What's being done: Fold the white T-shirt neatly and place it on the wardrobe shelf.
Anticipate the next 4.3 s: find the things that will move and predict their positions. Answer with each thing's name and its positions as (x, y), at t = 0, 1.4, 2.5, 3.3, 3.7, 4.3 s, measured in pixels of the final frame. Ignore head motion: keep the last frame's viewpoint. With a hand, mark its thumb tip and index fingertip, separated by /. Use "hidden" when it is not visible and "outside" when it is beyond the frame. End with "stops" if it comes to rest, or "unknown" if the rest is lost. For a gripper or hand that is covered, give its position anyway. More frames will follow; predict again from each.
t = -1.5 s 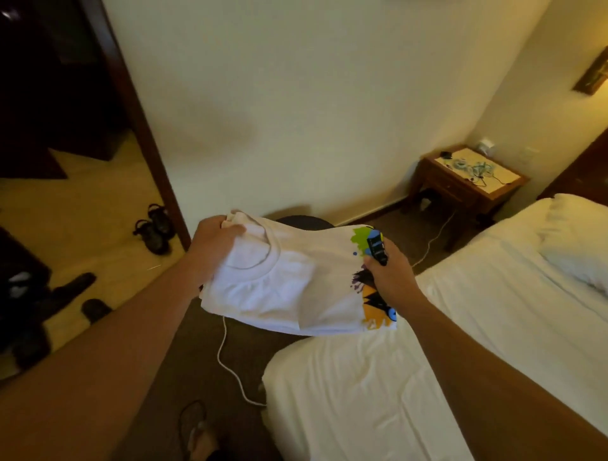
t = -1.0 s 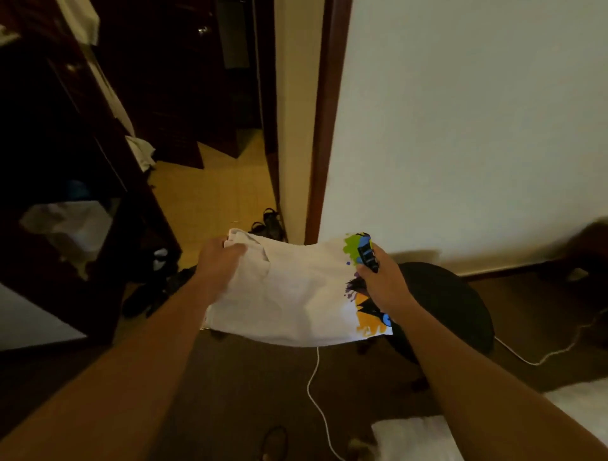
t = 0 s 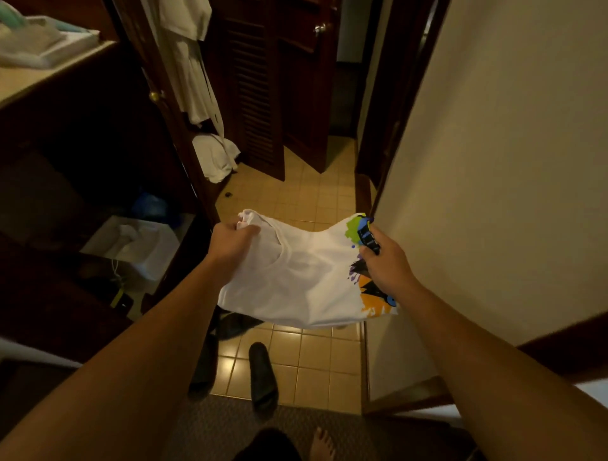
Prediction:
white T-shirt with colorful print: (304, 274) (262, 103) (186, 96) (168, 144) (148, 146) (147, 159)
left hand: (255, 221)/(253, 224) (233, 84)/(234, 83) (161, 87)/(160, 84) (147, 140)/(144, 138) (125, 143)/(120, 141) (132, 161)/(131, 170)
right hand: (361, 247)/(369, 224) (285, 84)/(285, 81) (196, 78)/(190, 74) (173, 126)/(167, 124) (153, 126)/(146, 123) (158, 139)/(162, 142)

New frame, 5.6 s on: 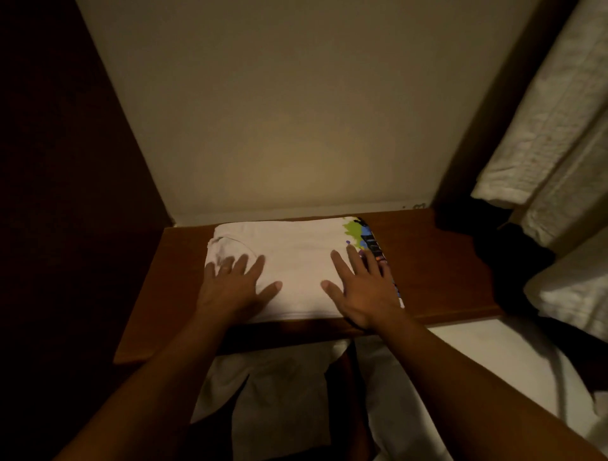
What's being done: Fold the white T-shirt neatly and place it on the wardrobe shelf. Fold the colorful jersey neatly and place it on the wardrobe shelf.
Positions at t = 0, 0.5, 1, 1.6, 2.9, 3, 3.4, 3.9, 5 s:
left hand: (278, 281)/(260, 253) (276, 288)/(261, 264) (250, 322)/(232, 281) unknown
right hand: (325, 279)/(333, 251) (340, 282)/(346, 253) (390, 294)/(397, 299) unknown

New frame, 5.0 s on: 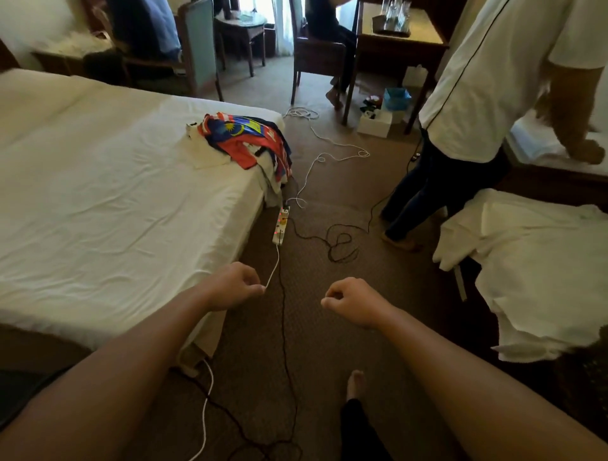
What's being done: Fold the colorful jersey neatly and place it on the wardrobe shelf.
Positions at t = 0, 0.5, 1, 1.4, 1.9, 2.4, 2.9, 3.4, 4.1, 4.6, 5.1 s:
red and blue flag-print jersey: (247, 138) (247, 138) (247, 138) (247, 138) (247, 138) (245, 138) (236, 124) (229, 120) (94, 45) outside outside
left hand: (264, 287)/(260, 288) (280, 203)/(277, 208) (229, 145)/(227, 151) (200, 100)/(199, 108) (193, 94)/(192, 99) (190, 119)/(189, 124) (181, 112)/(181, 117) (169, 108)/(167, 112) (49, 21)/outside outside unknown
right hand: (323, 299)/(324, 300) (330, 200)/(331, 204) (266, 145)/(269, 148) (232, 112)/(238, 116) (217, 107)/(221, 110) (220, 133)/(217, 129) (211, 109)/(212, 110) (208, 103)/(209, 106) outside outside outside

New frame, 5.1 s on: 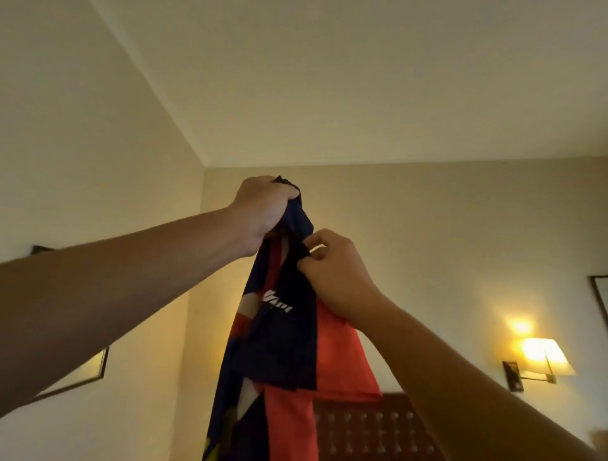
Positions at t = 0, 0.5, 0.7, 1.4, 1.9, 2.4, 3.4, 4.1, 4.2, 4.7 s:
red and blue flag-print jersey: (280, 347) (356, 428) outside outside outside outside outside outside outside outside
left hand: (295, 194)/(297, 197) (298, 270)/(297, 276) (317, 310)/(300, 320) (342, 410)/(329, 406) outside outside outside outside outside outside
right hand: (304, 263)/(298, 249) (327, 280)/(343, 291) (367, 345)/(372, 345) (416, 396)/(421, 407) outside outside outside outside outside outside

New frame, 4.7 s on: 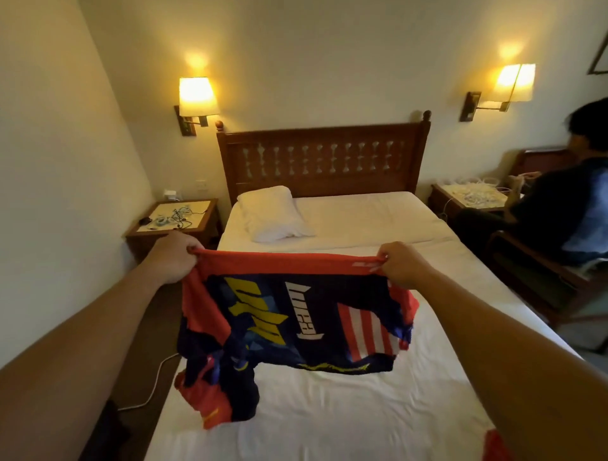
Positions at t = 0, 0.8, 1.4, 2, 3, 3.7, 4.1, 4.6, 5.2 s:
red and blue flag-print jersey: (280, 317) (288, 242) (307, 352) (315, 401) (313, 400) (289, 410) (289, 417) (291, 422) (293, 425)
left hand: (194, 254)/(208, 258) (228, 181)/(228, 179) (231, 405)/(236, 407) outside outside outside outside outside outside
right hand: (377, 265)/(380, 267) (376, 209)/(372, 213) (407, 394)/(399, 388) outside outside outside outside outside outside

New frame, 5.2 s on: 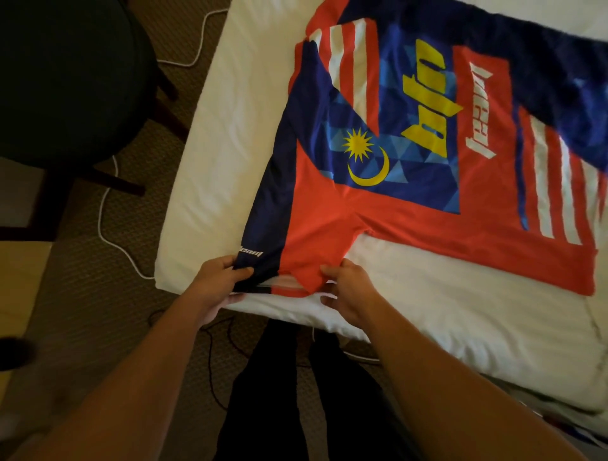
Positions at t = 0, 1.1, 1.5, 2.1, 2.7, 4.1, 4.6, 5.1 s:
red and blue flag-print jersey: (432, 143) (395, 109) (381, 95) (385, 97) (426, 124) (431, 128) (441, 127) (448, 118)
left hand: (252, 272)/(256, 261) (289, 100)/(278, 111) (288, 97)/(278, 104) (267, 131)/(256, 147) (262, 227)/(248, 238) (346, 236)/(359, 226) (343, 240)/(355, 232) (355, 200)/(366, 205)
right hand: (320, 272)/(319, 267) (305, 31)/(301, 30) (293, 32)/(293, 30) (299, 37)/(297, 22) (350, 230)/(355, 252) (524, 269)/(519, 255) (541, 284)/(534, 272) (543, 252)/(538, 246)

